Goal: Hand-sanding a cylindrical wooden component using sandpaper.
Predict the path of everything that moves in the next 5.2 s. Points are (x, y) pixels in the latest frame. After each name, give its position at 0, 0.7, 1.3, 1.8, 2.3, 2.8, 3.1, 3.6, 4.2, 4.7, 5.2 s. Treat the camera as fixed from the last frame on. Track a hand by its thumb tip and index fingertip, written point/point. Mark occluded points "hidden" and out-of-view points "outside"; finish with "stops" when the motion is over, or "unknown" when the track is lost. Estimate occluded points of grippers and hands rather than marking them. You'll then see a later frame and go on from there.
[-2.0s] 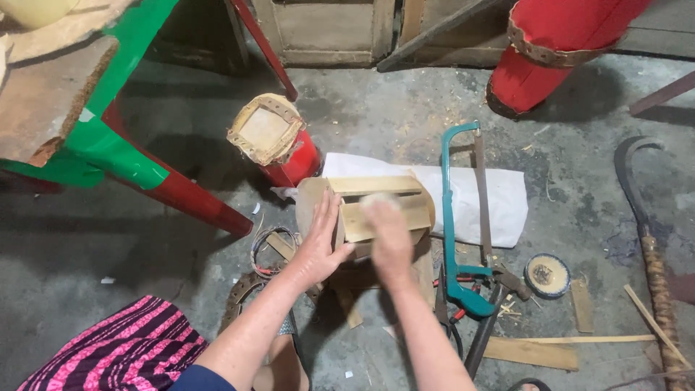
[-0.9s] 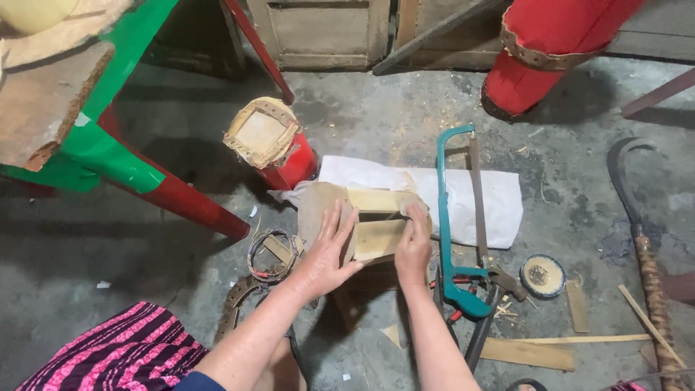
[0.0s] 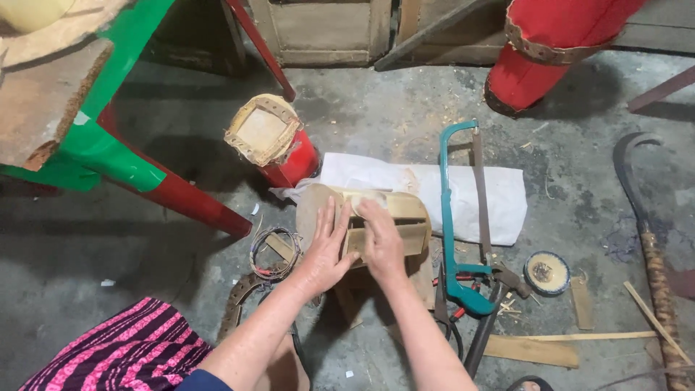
slatted wooden cylinder: (364, 223) (368, 232) (376, 209) (370, 207) (371, 206) (375, 213) (373, 214) (370, 203) (373, 203) (373, 203) (381, 210)
small piece of sandpaper: (369, 201) (426, 216) (442, 206) (420, 196) (385, 201) (441, 198) (434, 206) (437, 191) (371, 202) (403, 197) (391, 201)
left hand: (357, 255)/(348, 200) (364, 265)/(333, 202) (353, 237)/(357, 200) (344, 234)/(340, 194) (349, 236)/(348, 198) (349, 229)/(325, 184) (358, 240)/(341, 190) (351, 239)/(333, 196) (357, 242)/(343, 196) (358, 242)/(342, 192) (371, 243)/(357, 192)
right hand: (366, 223)/(355, 208) (429, 218)/(426, 212) (440, 214)/(440, 204) (421, 214)/(417, 196) (381, 223)/(369, 202) (444, 209)/(443, 195) (436, 210)/(431, 198) (431, 207)/(431, 187) (363, 231)/(349, 209) (401, 215)/(386, 198) (389, 219)/(376, 204)

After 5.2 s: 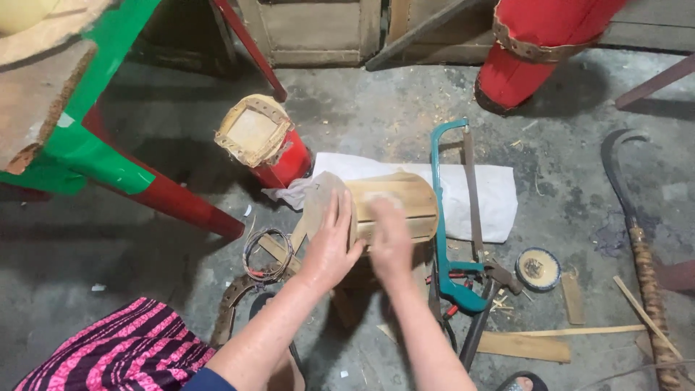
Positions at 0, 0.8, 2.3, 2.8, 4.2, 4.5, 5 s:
small piece of sandpaper: (382, 202) (446, 200) (369, 199) (416, 200) (371, 199) (443, 203) (443, 206)
left hand: (363, 244)/(349, 193) (357, 240)/(330, 191) (346, 242)/(336, 197) (345, 245)/(341, 199) (361, 246)/(344, 202) (363, 254)/(344, 203) (363, 258)/(355, 201)
right hand: (381, 220)/(368, 205) (454, 211)/(450, 196) (368, 225)/(353, 205) (416, 216)/(402, 201) (380, 222)/(364, 207) (454, 215)/(446, 200) (446, 211)/(438, 200)

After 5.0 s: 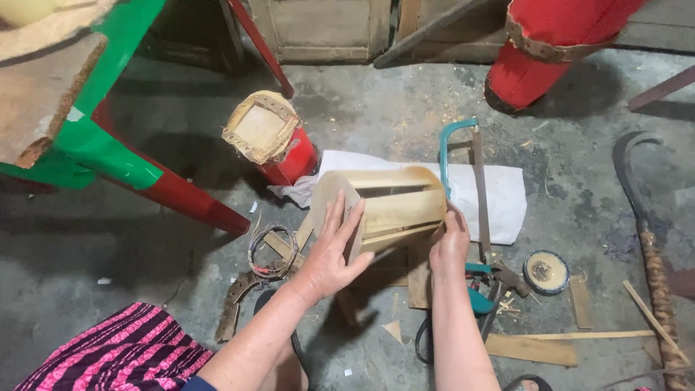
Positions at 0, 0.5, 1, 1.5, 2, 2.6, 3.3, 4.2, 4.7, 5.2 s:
slatted wooden cylinder: (380, 212) (378, 208) (385, 212) (385, 211) (390, 220) (391, 218) (387, 231) (378, 217) stops
small piece of sandpaper: (451, 207) (453, 197) (402, 202) (378, 201) (451, 202) (381, 196) (446, 213) (460, 216) (422, 200) (413, 202)
left hand: (371, 258)/(363, 201) (360, 245)/(346, 197) (373, 247)/(361, 198) (370, 245)/(360, 197) (385, 256)/(373, 208) (381, 253)/(372, 207) (372, 247)/(342, 199) (373, 242)/(374, 202) (358, 231)/(351, 191) (363, 232)/(357, 194)
right hand: (454, 212)/(446, 201) (447, 209)/(445, 193) (400, 219)/(384, 203) (374, 224)/(361, 207) (454, 218)/(452, 211) (381, 215)/(369, 201) (449, 220)/(441, 209) (463, 229)/(471, 221) (421, 220)/(409, 205) (407, 216)/(396, 200)

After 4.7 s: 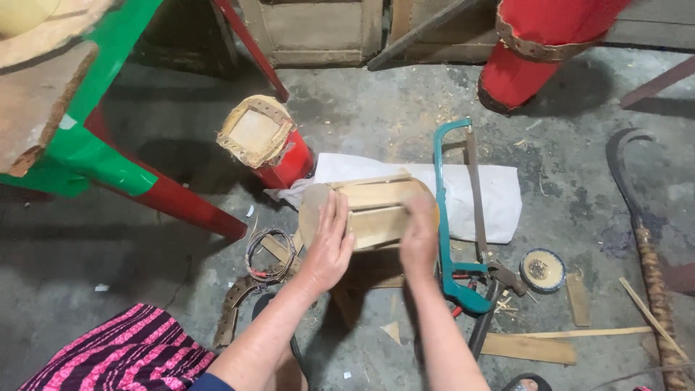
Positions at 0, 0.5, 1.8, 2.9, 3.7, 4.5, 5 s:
small piece of sandpaper: (417, 200) (407, 202) (427, 208) (439, 201) (419, 199) (379, 204) (379, 202)
left hand: (353, 231)/(345, 192) (358, 232)/(351, 195) (361, 255)/(347, 205) (361, 246)/(356, 204) (354, 249)/(353, 206) (368, 250)/(354, 198) (361, 249)/(349, 197)
right hand: (416, 220)/(404, 204) (401, 215)/(390, 200) (433, 217)/(422, 208) (430, 213)/(436, 197) (413, 215)/(404, 198) (383, 226)/(365, 205) (382, 225)/(364, 210)

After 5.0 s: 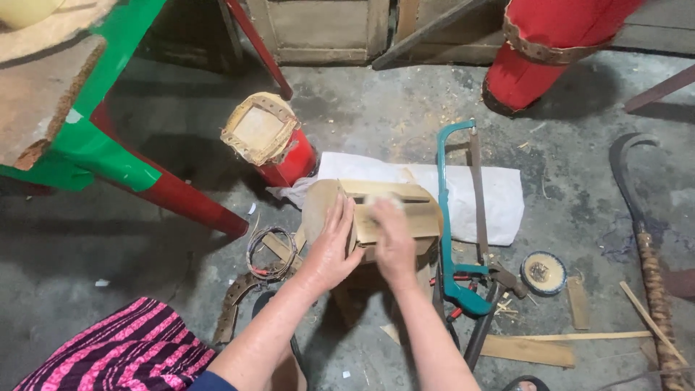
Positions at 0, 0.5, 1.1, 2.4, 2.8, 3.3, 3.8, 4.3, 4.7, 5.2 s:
small piece of sandpaper: (382, 202) (439, 216) (443, 205) (420, 200) (425, 203) (369, 199) (403, 204) (435, 207) (450, 216) (408, 201)
left hand: (364, 248)/(352, 196) (374, 267)/(360, 206) (364, 252)/(362, 197) (360, 246)/(346, 189) (360, 248)/(342, 188) (355, 251)/(345, 197) (356, 252)/(342, 196) (365, 252)/(334, 191) (368, 257)/(366, 205) (357, 244)/(341, 191)
right hand: (385, 225)/(367, 209) (440, 225)/(439, 210) (443, 212)/(442, 202) (424, 218)/(417, 202) (424, 221)/(418, 204) (360, 222)/(348, 205) (400, 220)/(387, 205) (442, 217)/(437, 205) (450, 216)/(449, 206) (407, 219)/(394, 201)

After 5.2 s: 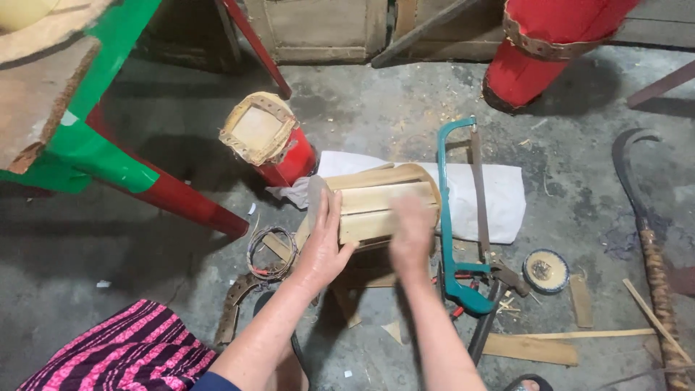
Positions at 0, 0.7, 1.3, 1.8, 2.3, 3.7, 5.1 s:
slatted wooden cylinder: (372, 205) (377, 207) (378, 212) (378, 218) (373, 207) (370, 223) (370, 208)
small piece of sandpaper: (407, 200) (374, 202) (385, 198) (441, 203) (444, 200) (439, 213) (386, 199)
left hand: (356, 244)/(339, 191) (360, 249)/(351, 196) (360, 255)/(358, 206) (367, 262)/(361, 209) (373, 248)/(342, 197) (374, 259)/(350, 206) (358, 244)/(358, 196)
right hand: (406, 219)/(393, 200) (368, 227)/(354, 211) (390, 222)/(370, 204) (441, 216)/(433, 203) (450, 210)/(448, 202) (446, 221)/(441, 208) (379, 223)/(365, 203)

